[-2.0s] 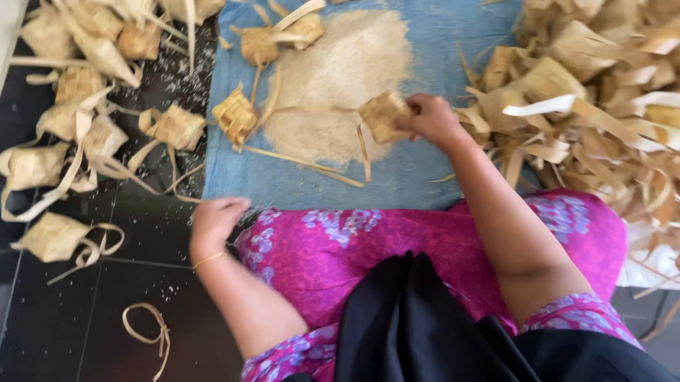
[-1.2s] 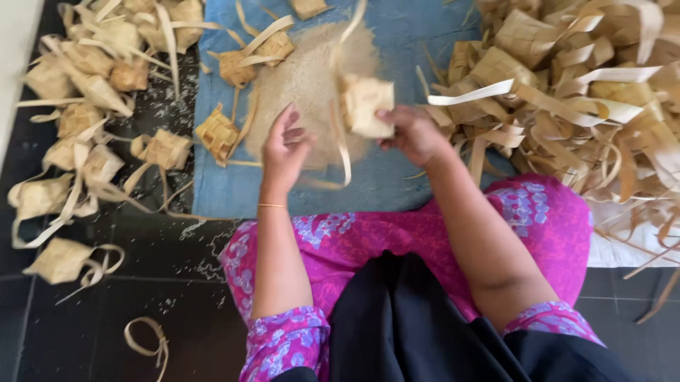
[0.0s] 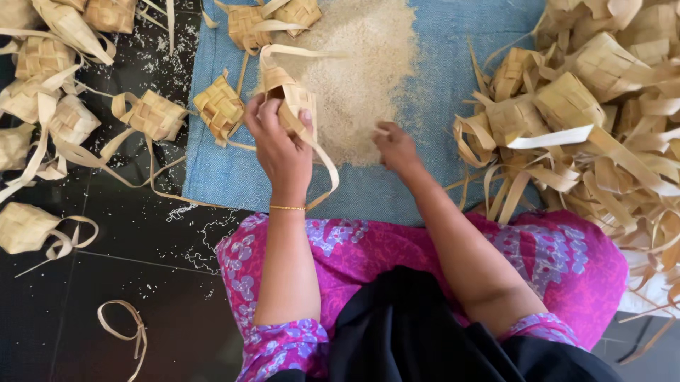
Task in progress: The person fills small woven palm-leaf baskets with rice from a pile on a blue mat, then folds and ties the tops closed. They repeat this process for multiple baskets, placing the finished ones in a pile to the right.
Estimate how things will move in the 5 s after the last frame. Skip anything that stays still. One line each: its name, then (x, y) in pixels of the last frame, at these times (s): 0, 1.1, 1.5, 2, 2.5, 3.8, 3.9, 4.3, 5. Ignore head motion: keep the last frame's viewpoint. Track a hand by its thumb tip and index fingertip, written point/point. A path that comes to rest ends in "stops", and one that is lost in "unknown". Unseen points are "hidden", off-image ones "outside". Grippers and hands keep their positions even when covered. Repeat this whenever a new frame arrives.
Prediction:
woven palm-leaf basket: (291, 106) (334, 119) (329, 107) (333, 117) (334, 114) (324, 106) (324, 107) (324, 106) (325, 112)
left hand: (300, 108)/(280, 103) (341, 121)/(332, 113) (332, 124)/(330, 114) (344, 131)/(339, 122) (345, 123)/(341, 117) (334, 118)/(329, 111) (330, 122)/(328, 113) (335, 122)/(331, 111) (336, 118)/(329, 115)
right hand: (373, 133)/(378, 125) (328, 93)/(330, 94) (369, 94)/(371, 93) (352, 61)/(351, 77) (331, 52)/(321, 84) (331, 52)/(323, 76) (353, 56)/(349, 64) (349, 90)/(350, 88) (322, 45)/(318, 83)

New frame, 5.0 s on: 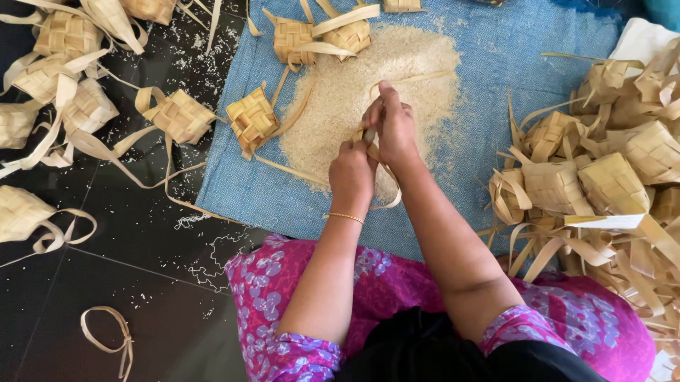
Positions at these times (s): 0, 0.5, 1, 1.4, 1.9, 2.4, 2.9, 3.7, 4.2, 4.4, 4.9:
woven palm-leaf basket: (363, 143) (366, 140) (366, 141) (364, 143) (375, 148) (425, 171) (413, 173) (451, 180) outside outside outside
left hand: (374, 152)/(367, 147) (374, 164)/(369, 148) (371, 158)/(368, 148) (372, 152)/(367, 149) (374, 153)/(374, 154) (411, 183)/(409, 172) (404, 186)/(390, 151) (442, 190)/(436, 148) (653, 223)/(630, 146) outside outside
right hand: (385, 84)/(372, 120) (399, 139)/(402, 132) (397, 99)/(391, 118) (387, 83)/(378, 117) (398, 132)/(395, 142) (411, 187)/(414, 158) (409, 195)/(407, 151) (459, 170)/(472, 150) outside outside outside

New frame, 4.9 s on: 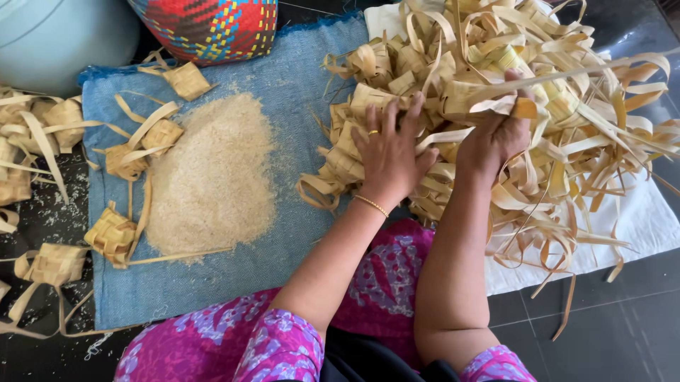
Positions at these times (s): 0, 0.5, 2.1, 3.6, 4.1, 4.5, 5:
woven palm-leaf basket: (112, 236) (112, 236) (112, 236) (133, 196) (189, 200) (179, 195) (182, 198)
left hand: (436, 152)/(419, 96) (436, 156)/(420, 112) (164, 195)/(129, 169) (121, 209)/(104, 197) (145, 202)/(156, 198) (133, 201)/(115, 197) (136, 196)/(137, 193)
right hand: (513, 96)/(510, 75) (497, 89)/(496, 72) (345, 210)/(362, 203) (92, 240)/(119, 237) (183, 197)/(193, 191) (179, 187)/(186, 190) (189, 191)/(188, 191)

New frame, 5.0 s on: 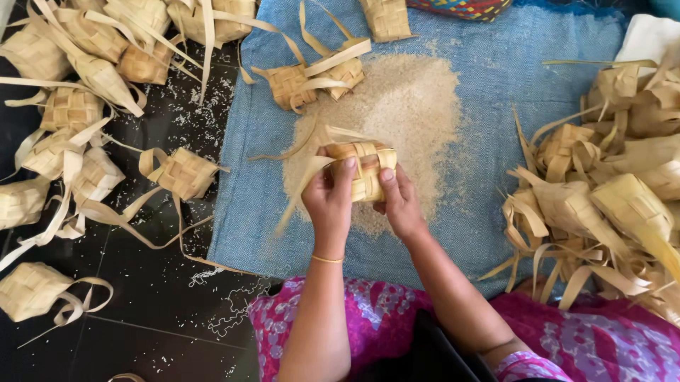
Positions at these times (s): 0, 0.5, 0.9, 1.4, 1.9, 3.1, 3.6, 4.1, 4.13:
woven palm-leaf basket: (359, 170) (355, 152) (326, 157) (359, 161) (366, 162) stops
left hand: (348, 163)/(337, 154) (363, 163)/(338, 147) (346, 163)/(332, 157) (370, 178)/(359, 162) (380, 182)/(364, 167) (385, 179)/(366, 168) (376, 179)/(366, 171) (380, 178)/(371, 164) (380, 179)/(371, 164)
right hand: (386, 171)/(372, 166) (383, 150)/(357, 162) (426, 99)/(432, 93) (389, 130)/(388, 128) (382, 107)/(369, 141) (389, 101)/(377, 130) (409, 95)/(409, 92) (383, 133)/(385, 135) (383, 132)/(385, 135)

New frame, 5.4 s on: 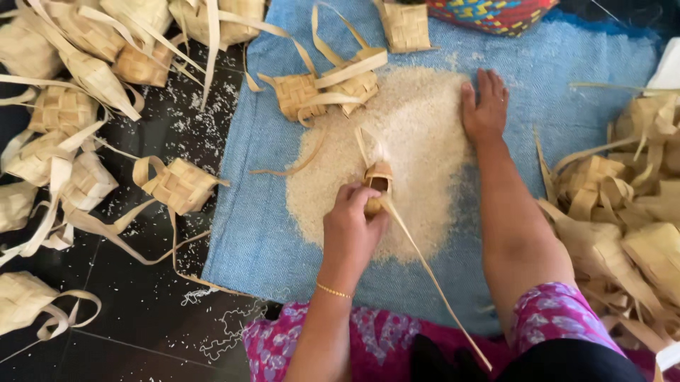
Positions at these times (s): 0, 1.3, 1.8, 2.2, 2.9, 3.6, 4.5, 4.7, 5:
right hand: (465, 86)/(479, 71) (427, 142)/(412, 123) (415, 186)/(425, 182) (412, 143)/(402, 170) (412, 178)/(419, 174) (406, 139)/(395, 169) (393, 192)/(411, 185) (395, 171)/(402, 168) (411, 143)/(391, 172)

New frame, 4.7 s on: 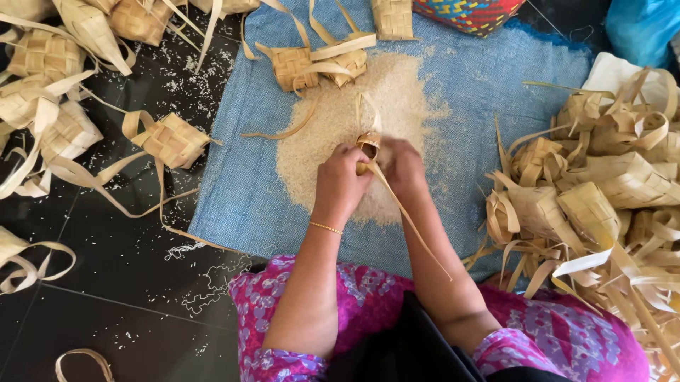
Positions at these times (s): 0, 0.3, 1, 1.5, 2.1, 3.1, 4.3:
woven palm-leaf basket: (365, 154) (366, 154) (367, 150) (368, 150) (368, 149) (412, 180) (425, 185)
left hand: (369, 174)/(366, 166) (372, 171)/(367, 165) (371, 168)/(368, 163) (373, 168)/(369, 163) (370, 165)/(369, 159) (394, 183)/(389, 179) (437, 209)/(410, 154)
right hand: (384, 137)/(388, 138) (405, 100)/(386, 126) (397, 155)/(405, 151) (387, 146)/(382, 139) (376, 153)/(366, 149) (405, 193)/(412, 166) (434, 188)/(447, 161)

